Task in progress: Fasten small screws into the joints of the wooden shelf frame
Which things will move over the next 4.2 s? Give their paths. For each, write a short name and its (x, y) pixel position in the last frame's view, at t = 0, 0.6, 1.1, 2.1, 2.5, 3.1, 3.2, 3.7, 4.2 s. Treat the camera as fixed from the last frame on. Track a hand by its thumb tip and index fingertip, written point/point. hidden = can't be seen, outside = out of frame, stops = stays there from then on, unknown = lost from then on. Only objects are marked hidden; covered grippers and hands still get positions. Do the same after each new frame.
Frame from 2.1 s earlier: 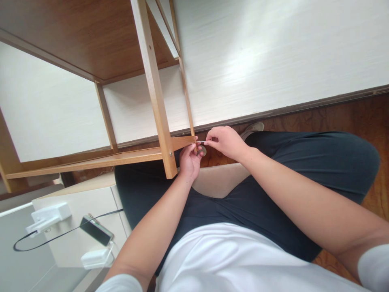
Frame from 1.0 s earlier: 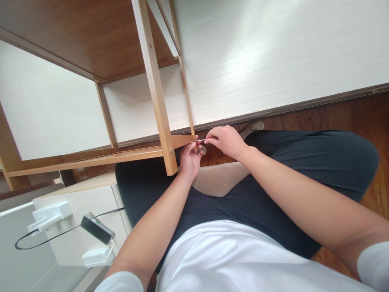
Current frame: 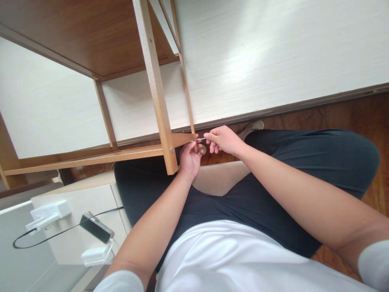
right hand: (201, 134)/(208, 143) (206, 139)/(210, 143) (206, 140)/(209, 143) (205, 139)/(207, 141) (204, 138)/(209, 144) (202, 134)/(208, 145) (203, 134)/(210, 144) (207, 139)/(207, 142) (206, 140)/(206, 143)

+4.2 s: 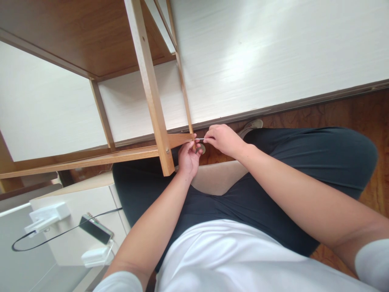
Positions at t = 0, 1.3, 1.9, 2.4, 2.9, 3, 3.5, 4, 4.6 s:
left hand: (194, 141)/(194, 135) (194, 141)/(195, 136) (195, 144)/(196, 140) (155, 199)/(160, 185) (145, 202)/(153, 182) stops
right hand: (204, 139)/(204, 142) (201, 138)/(201, 143) (202, 140)/(199, 137) (221, 136)/(201, 125) (226, 136)/(206, 131) (225, 137)/(207, 133) (226, 138)/(207, 134) (224, 143)/(207, 136) (223, 147)/(207, 139)

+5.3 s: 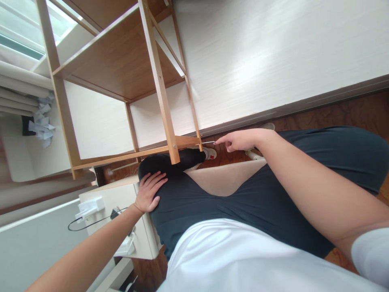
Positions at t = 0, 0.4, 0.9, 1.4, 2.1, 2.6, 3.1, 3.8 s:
right hand: (229, 153)/(214, 145) (230, 155)/(214, 146) (229, 156)/(213, 147) (228, 155)/(212, 146) (225, 153)/(210, 146) (226, 151)/(209, 145) (225, 150)/(209, 142) (225, 149)/(209, 139)

